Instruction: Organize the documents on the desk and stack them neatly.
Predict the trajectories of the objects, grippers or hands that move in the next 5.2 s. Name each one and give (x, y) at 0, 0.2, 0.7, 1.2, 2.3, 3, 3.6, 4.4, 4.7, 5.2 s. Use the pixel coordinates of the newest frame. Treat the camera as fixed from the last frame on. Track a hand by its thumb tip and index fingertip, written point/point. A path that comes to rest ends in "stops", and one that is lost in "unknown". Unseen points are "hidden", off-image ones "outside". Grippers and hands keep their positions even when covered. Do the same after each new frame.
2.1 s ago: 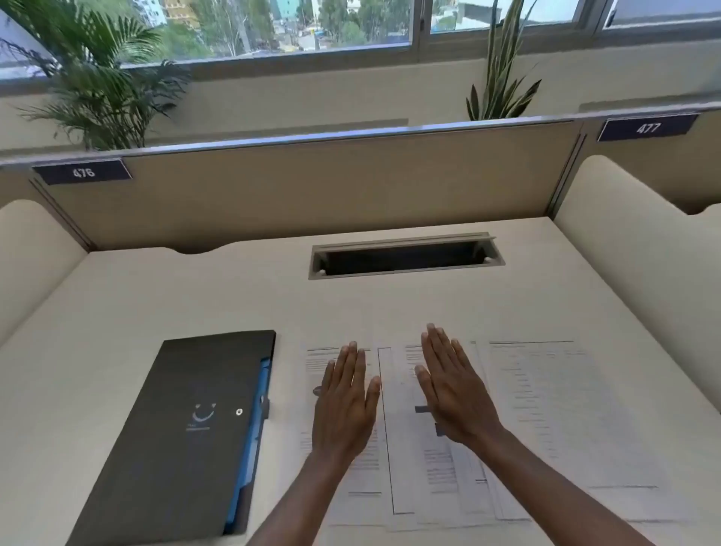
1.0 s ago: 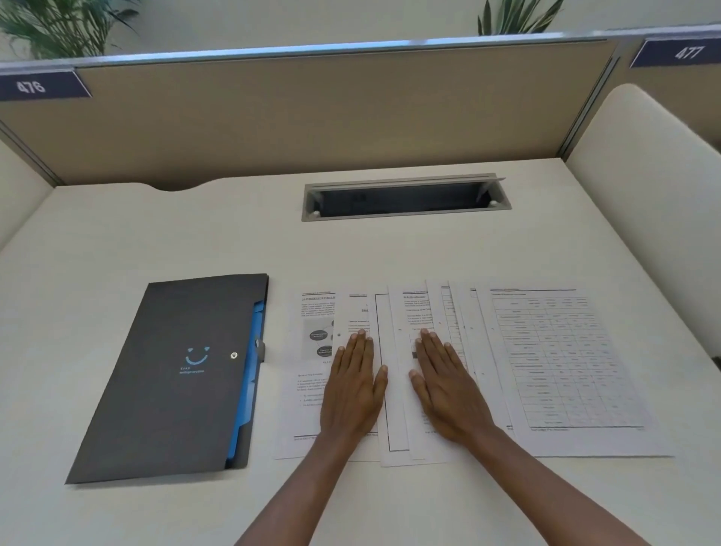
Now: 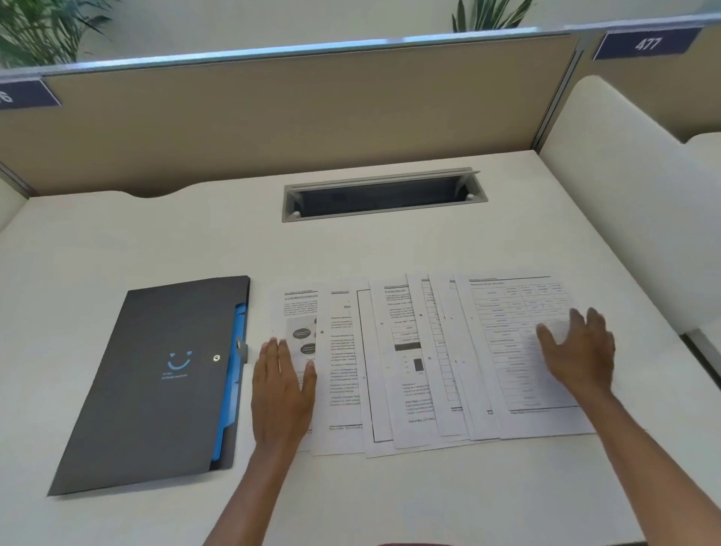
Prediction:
stack of printed paper documents: (434, 358) (438, 359) (440, 365) (436, 366) (398, 365) (397, 371) (382, 370) (366, 373) (360, 358) (360, 309)
left hand: (307, 364)/(278, 340) (308, 364)/(275, 343) (315, 369)/(278, 350) (320, 369)/(284, 349) (299, 342)/(273, 336) (337, 336)/(335, 342) (345, 338)/(329, 337) (336, 352)/(324, 342) (331, 345)/(321, 328) (329, 304)/(320, 285)
right hand: (543, 330)/(577, 318) (533, 336)/(576, 327) (520, 336)/(563, 326) (500, 338)/(545, 328) (467, 344)/(502, 347) (441, 355)/(473, 346) (408, 357)/(435, 348) (408, 348)/(428, 342) (410, 335)/(426, 329) (420, 301)/(410, 288)

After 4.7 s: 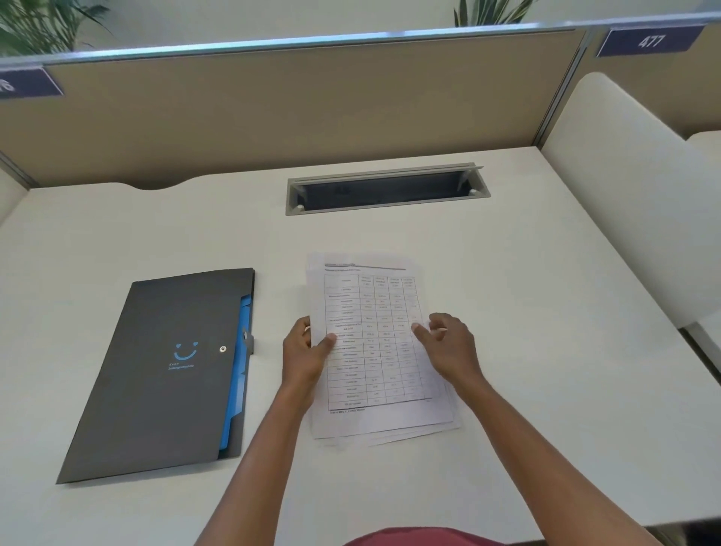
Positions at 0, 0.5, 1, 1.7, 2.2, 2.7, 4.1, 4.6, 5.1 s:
stack of printed paper documents: (373, 343) (379, 286) (387, 290) (386, 276) (387, 356) (386, 234) (395, 261) stops
left hand: (336, 335)/(326, 318) (337, 293)/(327, 274) (337, 295)/(331, 270) (333, 253)/(337, 245) (331, 313)/(332, 310) (333, 253)/(332, 237) (369, 275)/(359, 241) stops
right hand: (414, 326)/(430, 320) (426, 292)/(416, 279) (432, 291)/(422, 276) (432, 248)/(422, 245) (411, 325)/(404, 320) (433, 248)/(420, 242) (422, 269)/(422, 242) (420, 266)/(423, 243) (418, 273)/(419, 245)

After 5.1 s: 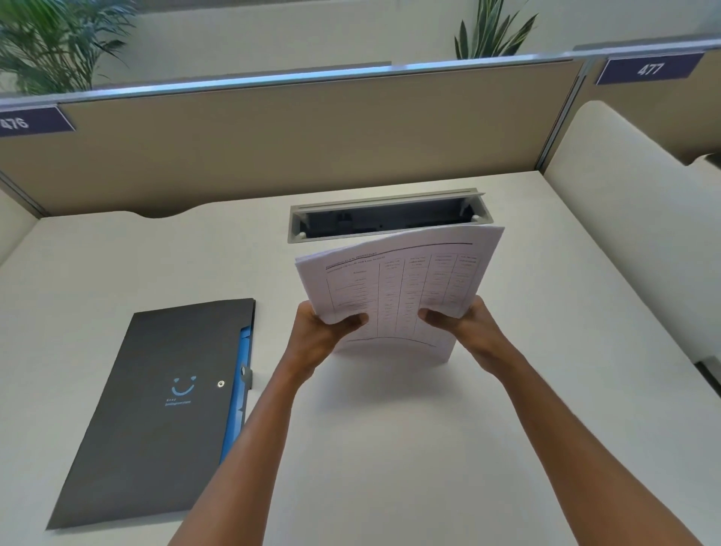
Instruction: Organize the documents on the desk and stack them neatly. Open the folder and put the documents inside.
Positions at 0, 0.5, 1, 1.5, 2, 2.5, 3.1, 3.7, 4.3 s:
stack of printed paper documents: (397, 293) (405, 291) (390, 311) (399, 342) (357, 337) (383, 365) (383, 374) stops
left hand: (367, 316)/(361, 282) (369, 312)/(362, 281) (357, 323)/(355, 311) (213, 367)/(210, 357) (237, 376)/(216, 370) (238, 375)/(220, 372) (231, 380)/(221, 391) (210, 365)/(221, 358) (194, 372)/(206, 383)
right hand: (419, 310)/(419, 280) (427, 307)/(428, 280) (422, 322)/(414, 315) (413, 363)/(412, 350) (374, 363)/(376, 347) (398, 382)/(399, 370) (401, 382)/(401, 369) (420, 374)/(431, 357) (423, 376)/(431, 360)

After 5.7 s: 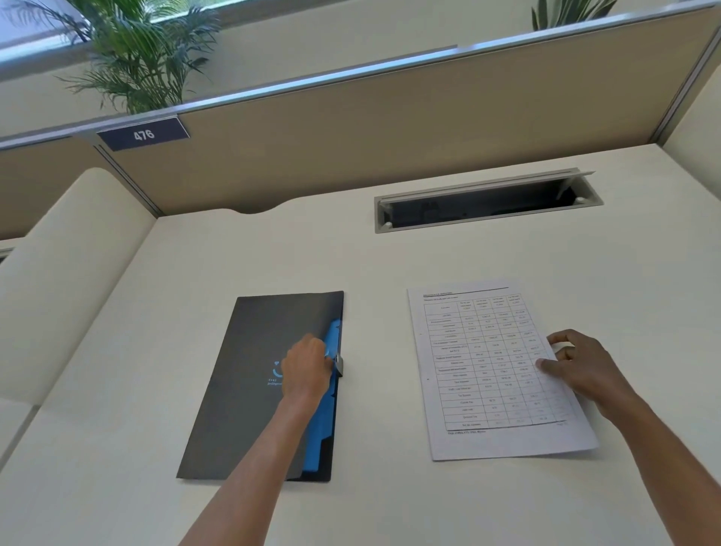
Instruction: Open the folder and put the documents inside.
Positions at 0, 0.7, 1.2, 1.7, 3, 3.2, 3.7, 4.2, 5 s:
stack of printed paper documents: (491, 367) (492, 366) (493, 366) (493, 368) (618, 250) (683, 170) (614, 276) (595, 312) (543, 288)
black expanding folder with blue dividers: (272, 383) (270, 383) (258, 378) (261, 379) (395, 337) (424, 336) (444, 365) (438, 359) (441, 369)
left hand: (316, 359)/(316, 367) (305, 358)/(323, 351) (301, 347)/(309, 348) (281, 336)/(295, 334) (359, 278)/(375, 271) (382, 264)/(398, 249) (438, 286)/(444, 266) (415, 278)/(418, 249) (425, 275)/(421, 250)
right hand: (538, 365)/(544, 350) (538, 363)/(544, 348) (538, 362)/(544, 348) (540, 363)/(544, 352) (676, 277)/(676, 267) outside (690, 248)/(671, 229) (649, 252)/(616, 266) (591, 225)/(566, 241)

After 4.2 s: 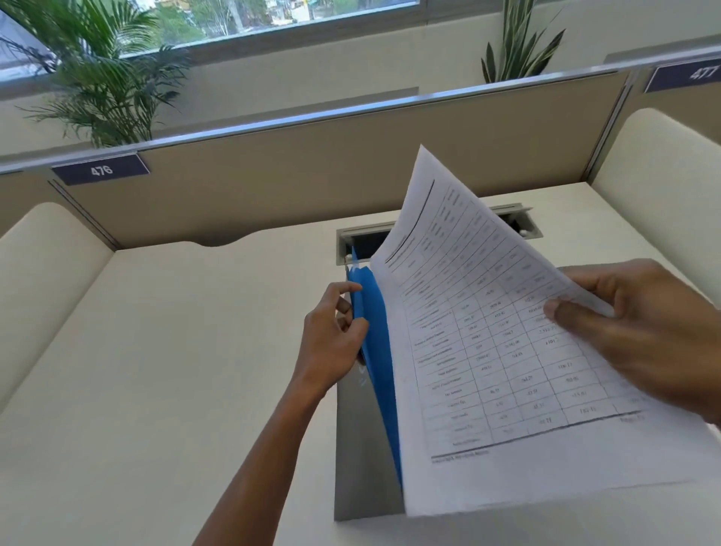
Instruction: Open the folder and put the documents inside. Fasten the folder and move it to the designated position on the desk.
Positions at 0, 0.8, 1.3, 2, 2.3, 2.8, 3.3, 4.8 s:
stack of printed paper documents: (501, 349) (461, 327) (411, 338) (368, 339) (344, 330) (337, 332) (345, 363) hidden
black expanding folder with blue dividers: (381, 394) (383, 403) (377, 410) (372, 395) (359, 398) (348, 393) (357, 388) (383, 414)
left hand: (359, 313)/(361, 286) (369, 311)/(364, 287) (362, 309)/(347, 291) (339, 308)/(325, 295) (321, 312)/(311, 296) (307, 316)/(294, 299) (307, 315)/(292, 298) (436, 365)/(416, 337)
right hand: (542, 294)/(514, 307) (496, 269)/(478, 283) (432, 287)/(424, 284) (365, 329)/(375, 306) (342, 351)/(350, 318) (333, 355)/(350, 324) (339, 346)/(357, 354) (442, 365)/(431, 371)

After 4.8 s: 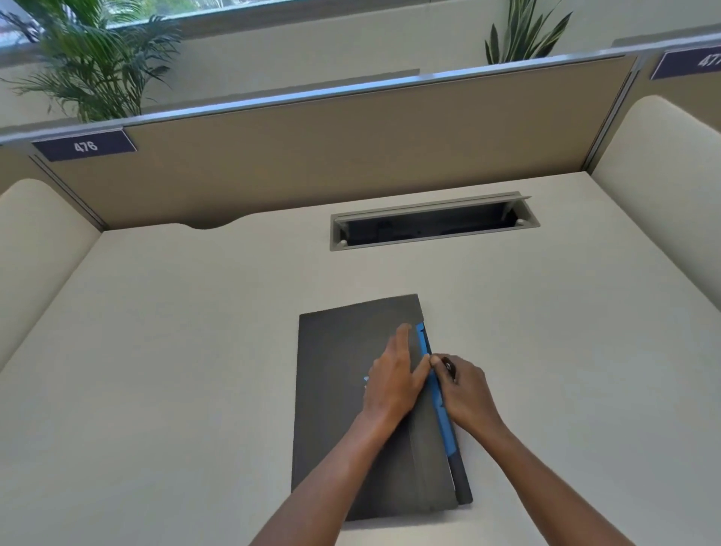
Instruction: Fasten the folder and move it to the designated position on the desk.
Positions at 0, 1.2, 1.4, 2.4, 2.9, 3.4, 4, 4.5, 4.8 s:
left hand: (430, 355)/(410, 326) (404, 395)/(399, 364) (407, 396)/(400, 363) (406, 398)/(400, 364) (405, 397)/(399, 364) (406, 399)/(400, 364) (406, 400)/(401, 365) (302, 391)/(284, 382) (298, 379)/(281, 380)
right hand: (436, 355)/(425, 360) (412, 383)/(412, 375) (412, 384)/(415, 378) (416, 384)/(418, 383) (415, 384)/(418, 380) (411, 382)/(424, 365) (412, 382)/(432, 364) (425, 379)/(439, 374) (411, 382)/(435, 374)

